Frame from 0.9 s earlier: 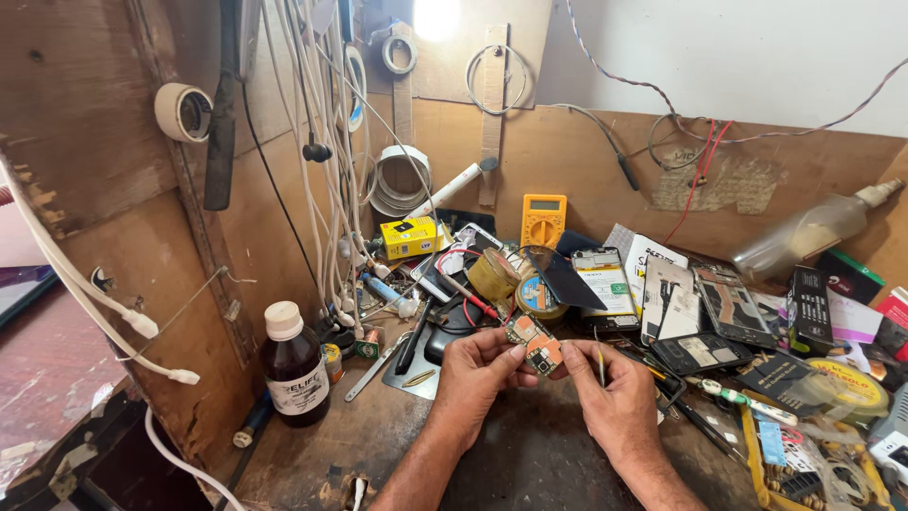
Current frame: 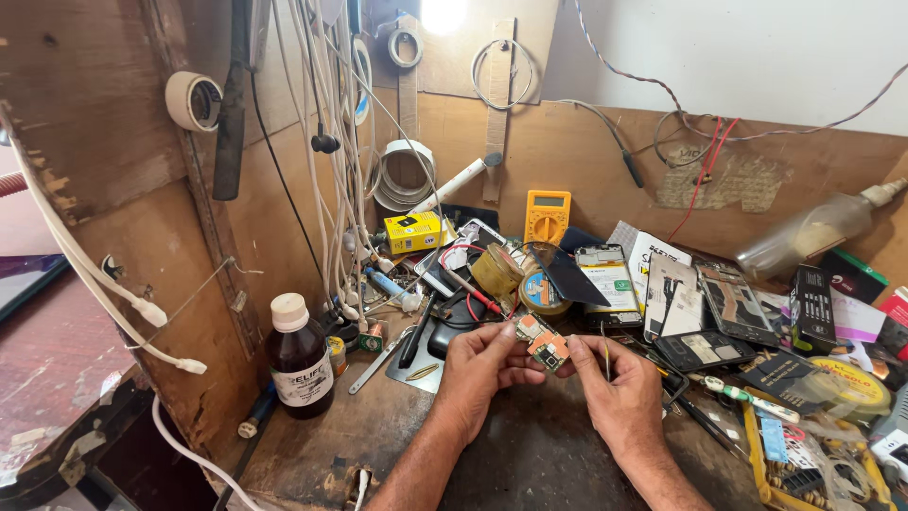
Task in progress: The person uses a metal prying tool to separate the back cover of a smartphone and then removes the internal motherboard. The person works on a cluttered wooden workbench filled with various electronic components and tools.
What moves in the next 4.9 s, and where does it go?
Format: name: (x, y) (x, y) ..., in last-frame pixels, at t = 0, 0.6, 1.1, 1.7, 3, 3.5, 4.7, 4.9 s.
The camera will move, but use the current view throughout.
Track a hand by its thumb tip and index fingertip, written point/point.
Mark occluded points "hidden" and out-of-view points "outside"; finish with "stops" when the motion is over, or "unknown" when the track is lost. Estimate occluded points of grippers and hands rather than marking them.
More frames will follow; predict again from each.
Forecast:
small phone motherboard with copper patches: (541, 343) (542, 345) (542, 345) (537, 345) (560, 346) (557, 343) (527, 348) (527, 348)
metal prying tool with yellow band: (607, 361) (607, 359) (606, 356) (597, 357) (630, 357) (624, 357) (561, 383) (572, 375)
left hand: (514, 326)/(533, 331) (521, 333)/(530, 332) (520, 332)/(531, 329) (515, 329)/(527, 328) (535, 360)/(537, 330) (523, 342)/(527, 327) (518, 348)/(509, 312) (519, 361)/(511, 314)
right hand: (574, 342)/(565, 346) (575, 342)/(567, 346) (567, 346)/(566, 347) (562, 349)/(559, 352) (587, 337)/(589, 323) (581, 340)/(583, 327) (534, 384)/(536, 355) (545, 367)/(549, 351)

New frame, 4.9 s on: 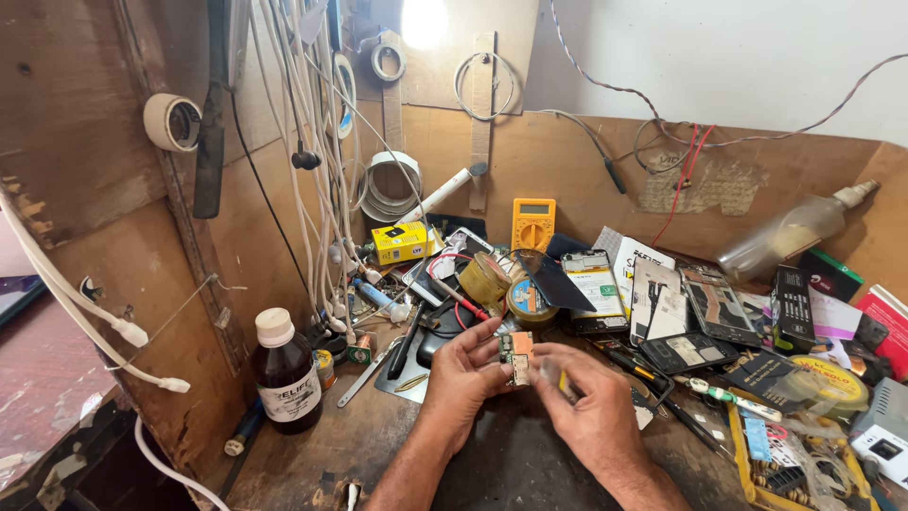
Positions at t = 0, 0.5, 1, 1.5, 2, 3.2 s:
small phone motherboard with copper patches: (516, 355) (521, 378) stops
metal prying tool with yellow band: (562, 380) (584, 365) (585, 364) (579, 362) (572, 359) (570, 365)
left hand: (509, 367)/(501, 321) (505, 363)/(509, 324) (524, 395)/(495, 330) (503, 389)/(501, 333) (496, 388)/(495, 344) (489, 374)/(494, 343)
right hand: (534, 373)/(538, 357) (560, 350)/(569, 347) (564, 351)/(574, 344) (563, 358)/(574, 350) (559, 379)/(590, 367) (572, 374)/(588, 364)

